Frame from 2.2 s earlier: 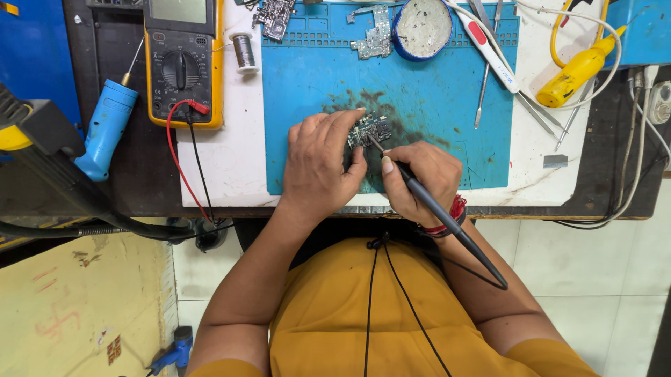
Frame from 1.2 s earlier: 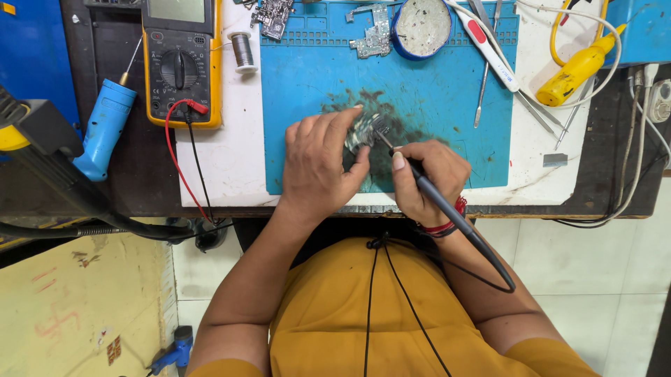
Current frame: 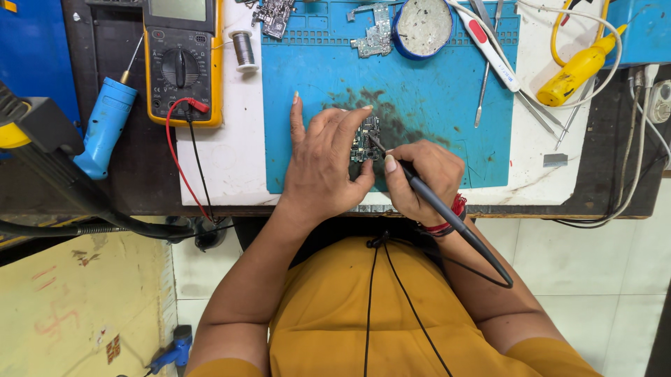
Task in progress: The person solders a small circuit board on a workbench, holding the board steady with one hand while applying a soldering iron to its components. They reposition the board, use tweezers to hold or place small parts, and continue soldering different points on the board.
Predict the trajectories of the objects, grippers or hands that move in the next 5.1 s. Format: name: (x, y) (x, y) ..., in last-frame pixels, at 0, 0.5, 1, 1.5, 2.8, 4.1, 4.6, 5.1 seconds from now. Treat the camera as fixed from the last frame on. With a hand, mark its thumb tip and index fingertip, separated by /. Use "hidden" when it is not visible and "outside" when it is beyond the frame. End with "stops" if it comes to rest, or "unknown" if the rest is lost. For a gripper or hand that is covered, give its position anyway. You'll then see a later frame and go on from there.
dark grey soldering iron: (433, 200) (433, 201) (429, 186) (443, 193) (439, 194) stops
right hand: (390, 156)/(395, 156) (390, 157)/(395, 156) (398, 145)/(414, 137) (395, 152)/(399, 151) stops

